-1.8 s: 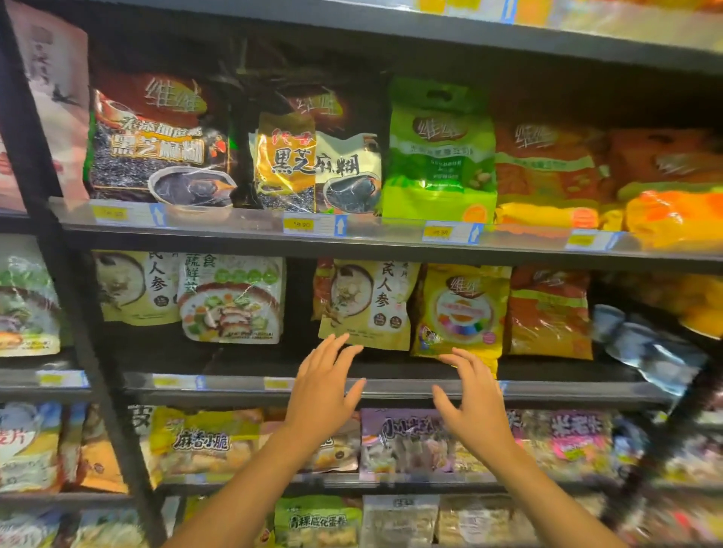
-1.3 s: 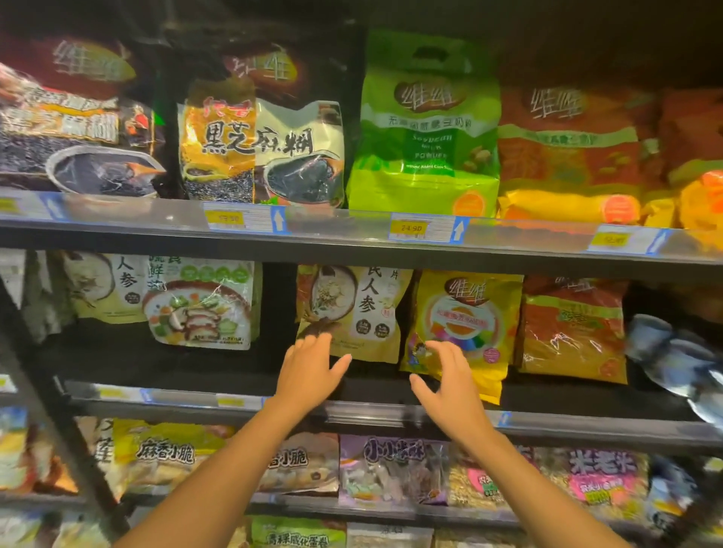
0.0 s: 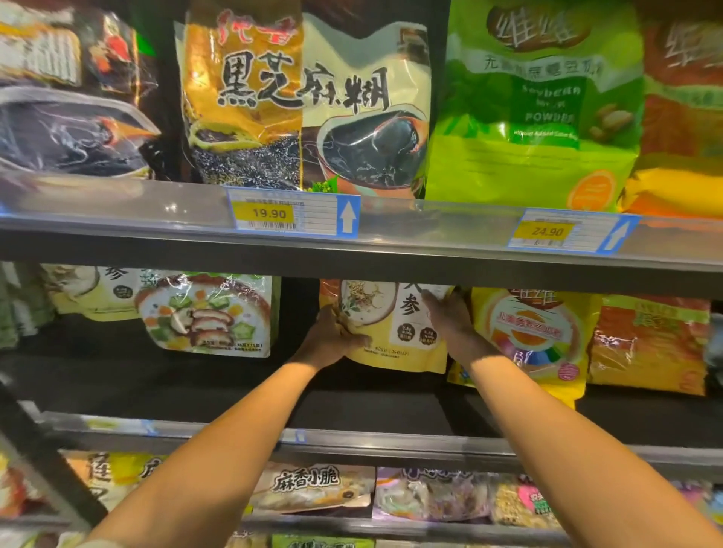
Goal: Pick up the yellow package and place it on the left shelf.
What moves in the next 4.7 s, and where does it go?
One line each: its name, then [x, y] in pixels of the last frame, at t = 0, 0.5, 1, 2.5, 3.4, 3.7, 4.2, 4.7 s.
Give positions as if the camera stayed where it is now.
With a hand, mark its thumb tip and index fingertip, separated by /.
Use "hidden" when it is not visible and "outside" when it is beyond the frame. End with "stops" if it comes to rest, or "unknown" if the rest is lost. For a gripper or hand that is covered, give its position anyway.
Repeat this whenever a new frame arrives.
yellow ginseng oatmeal package: [390, 316] [385, 326] [403, 368] outside outside outside outside outside
left hand: [370, 345]/[350, 310] [358, 354]/[338, 322] [366, 428]/[325, 378] outside outside outside outside outside
right hand: [423, 290]/[437, 293] [424, 294]/[439, 294] [448, 349]/[459, 351] outside outside outside outside outside/[12, 307]

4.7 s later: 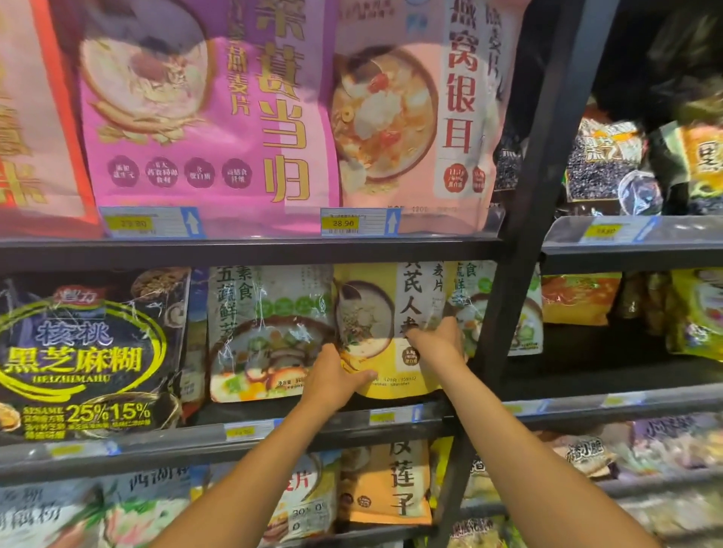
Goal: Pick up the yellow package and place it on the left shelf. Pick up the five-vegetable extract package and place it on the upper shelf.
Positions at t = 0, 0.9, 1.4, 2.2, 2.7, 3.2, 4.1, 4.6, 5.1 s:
green and white five-vegetable package: [486, 305] [486, 305] [486, 305] [486, 305] [486, 305] [486, 305] [486, 305] [493, 315] [526, 320]
left hand: [377, 371]/[341, 358] [382, 361]/[360, 376] [376, 365]/[354, 363] [350, 450]/[330, 390] outside/[459, 496] outside/[665, 522] [571, 386]/[523, 336] [509, 354]/[482, 327] [518, 324]/[467, 301]
right hand: [410, 331]/[427, 325] [417, 345]/[435, 342] [401, 343]/[417, 343] [379, 436]/[402, 386] outside/[568, 508] outside [597, 374]/[602, 345] [536, 336]/[540, 337] [579, 345]/[586, 349]

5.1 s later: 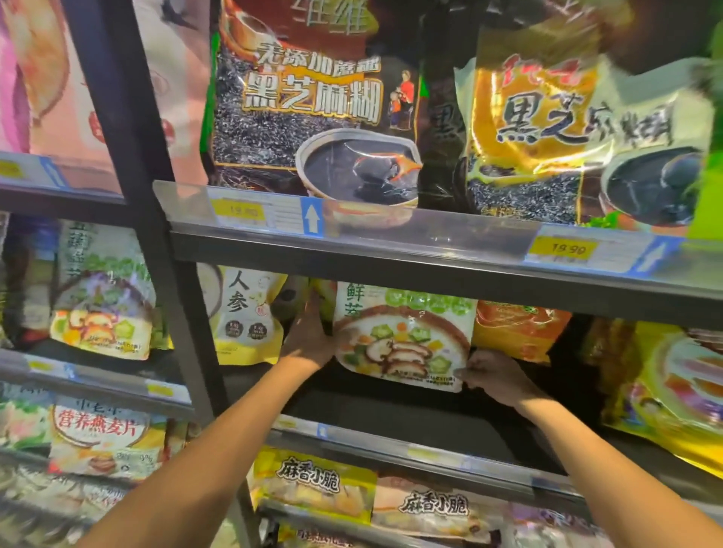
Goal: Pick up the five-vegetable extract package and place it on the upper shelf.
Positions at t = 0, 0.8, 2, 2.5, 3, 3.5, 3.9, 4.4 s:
green and white five-vegetable package: [403, 331] [410, 324] [419, 398] outside outside outside outside outside
left hand: [356, 330]/[318, 293] [378, 355]/[369, 331] [344, 473]/[335, 419] outside outside outside outside outside
right hand: [454, 377]/[466, 384] [445, 315]/[453, 313] [483, 450]/[478, 456] outside outside outside outside outside

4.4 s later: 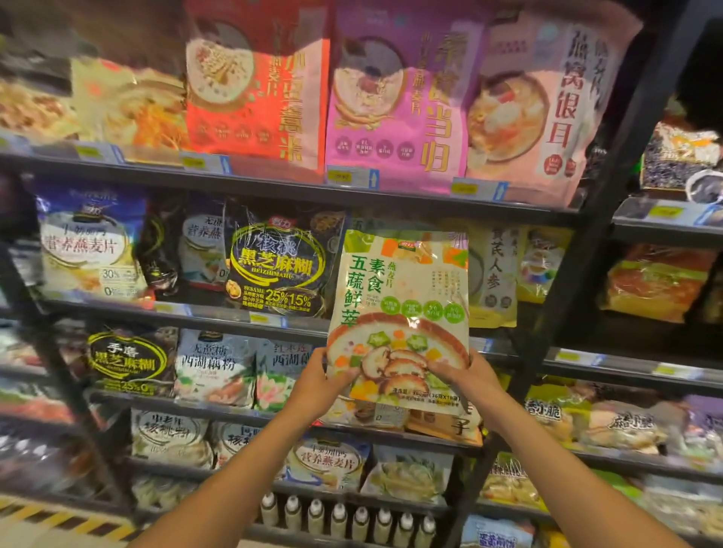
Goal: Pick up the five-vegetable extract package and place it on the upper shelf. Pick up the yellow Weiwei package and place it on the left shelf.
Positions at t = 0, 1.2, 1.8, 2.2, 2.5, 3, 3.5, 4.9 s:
green and white five-vegetable package: [400, 319] [397, 272] [395, 276] stops
left hand: [358, 368]/[340, 353] [369, 305]/[351, 288] [366, 315]/[348, 298] [359, 318]/[344, 294] [352, 341]/[337, 305] [373, 388]/[359, 341] [486, 428]/[475, 376] outside
right hand: [427, 365]/[440, 350] [417, 298]/[435, 301] [412, 313]/[428, 292] [413, 316]/[432, 304] [420, 335]/[447, 313] [439, 386]/[467, 351] [552, 441]/[584, 405] outside

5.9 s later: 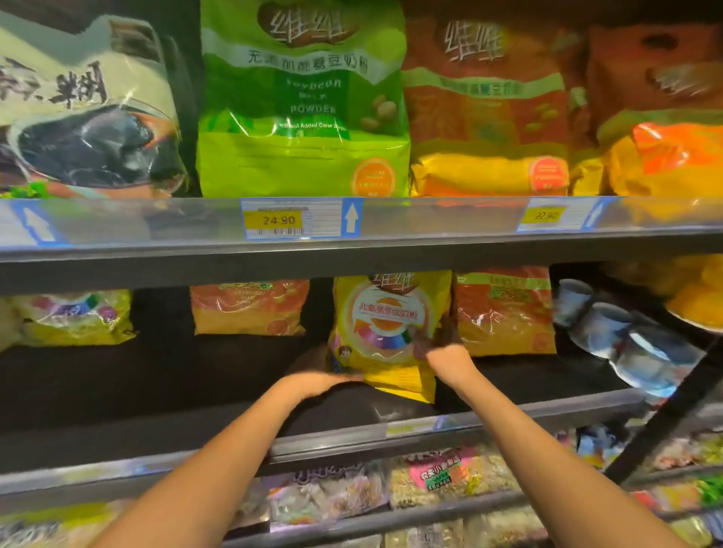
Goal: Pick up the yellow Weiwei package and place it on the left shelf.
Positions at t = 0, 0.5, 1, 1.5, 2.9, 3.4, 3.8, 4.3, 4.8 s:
yellow Weiwei soy milk powder package: [387, 328] [384, 327] [323, 353] [144, 440] outside outside [15, 320] [10, 324] outside
left hand: [365, 376]/[350, 352] [362, 373]/[332, 367] [289, 415]/[276, 405] outside/[94, 526] outside outside [2, 375]/outside outside outside
right hand: [409, 335]/[430, 312] [406, 324]/[427, 310] [354, 344]/[373, 351] [180, 431]/[249, 388] [20, 394]/[57, 323] [43, 383]/[61, 360] [61, 363]/[93, 341] [65, 366]/[101, 340] [72, 390]/[115, 357]

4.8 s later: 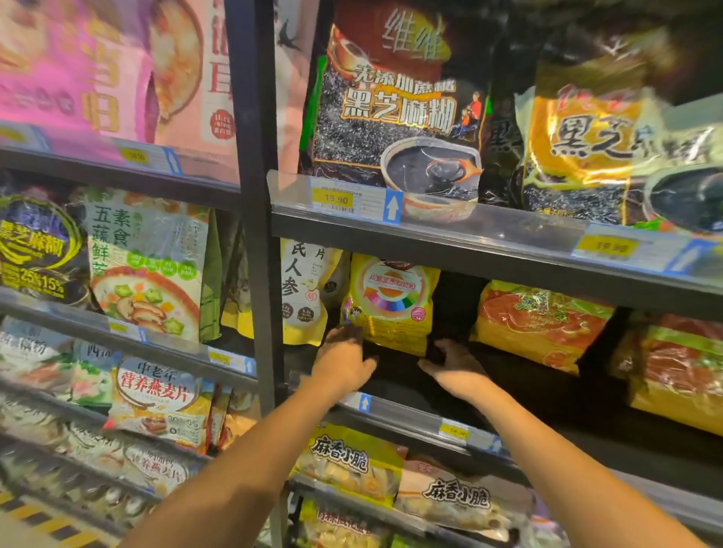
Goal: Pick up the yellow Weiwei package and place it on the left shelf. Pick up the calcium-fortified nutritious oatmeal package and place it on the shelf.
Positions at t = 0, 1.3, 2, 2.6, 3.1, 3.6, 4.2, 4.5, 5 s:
left hand: [376, 357]/[359, 335] outside outside outside outside outside outside outside outside
right hand: [418, 360]/[435, 343] outside outside outside outside outside outside outside outside

